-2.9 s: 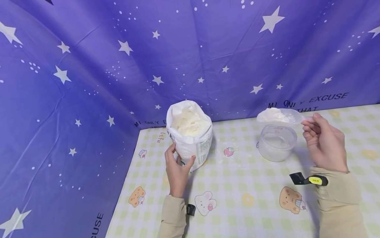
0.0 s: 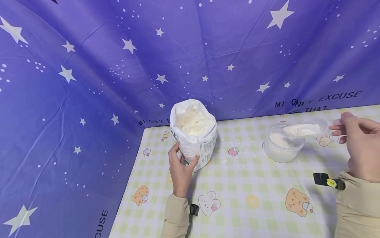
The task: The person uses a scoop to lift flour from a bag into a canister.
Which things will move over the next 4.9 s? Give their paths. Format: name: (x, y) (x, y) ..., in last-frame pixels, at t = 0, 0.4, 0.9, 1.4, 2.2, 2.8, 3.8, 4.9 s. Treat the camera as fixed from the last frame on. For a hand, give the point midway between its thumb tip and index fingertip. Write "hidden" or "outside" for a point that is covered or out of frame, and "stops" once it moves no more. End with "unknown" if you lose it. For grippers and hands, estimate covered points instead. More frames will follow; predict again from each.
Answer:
translucent plastic scoop: (311, 129) (312, 129) (312, 129) (314, 129) (317, 127) (308, 122) (250, 110) (220, 113)
right hand: (347, 114) (343, 116) (340, 116) (344, 117) (351, 115) (339, 110) (271, 96) (233, 102)

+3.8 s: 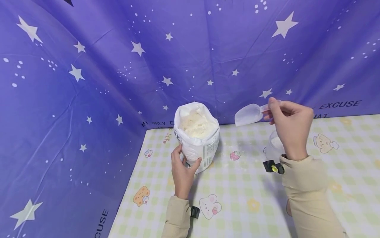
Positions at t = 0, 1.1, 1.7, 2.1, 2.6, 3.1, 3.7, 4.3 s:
translucent plastic scoop: (254, 114) (224, 116) (220, 117) (216, 118) (214, 119) (207, 123) (199, 125) (202, 125)
right hand: (275, 101) (238, 106) (231, 107) (228, 108) (225, 110) (217, 116) (209, 123) (213, 122)

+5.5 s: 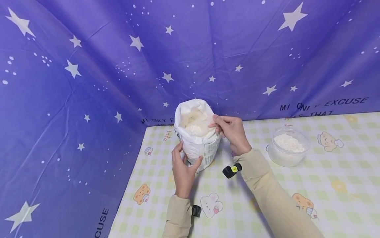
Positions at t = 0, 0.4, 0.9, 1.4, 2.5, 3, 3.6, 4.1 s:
translucent plastic scoop: (202, 125) (202, 125) (204, 124) (209, 123) (234, 121) (249, 121) (268, 122) (286, 124)
right hand: (217, 119) (222, 117) (226, 117) (233, 115) (262, 115) (279, 117) (300, 120) (321, 122)

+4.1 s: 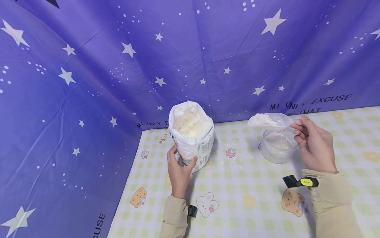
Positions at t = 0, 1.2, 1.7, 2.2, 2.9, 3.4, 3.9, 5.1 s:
translucent plastic scoop: (274, 122) (299, 127) (303, 132) (304, 132) (301, 131) (304, 128) (308, 126) (276, 131)
right hand: (305, 119) (333, 120) (337, 120) (335, 118) (326, 117) (327, 118) (328, 117) (305, 125)

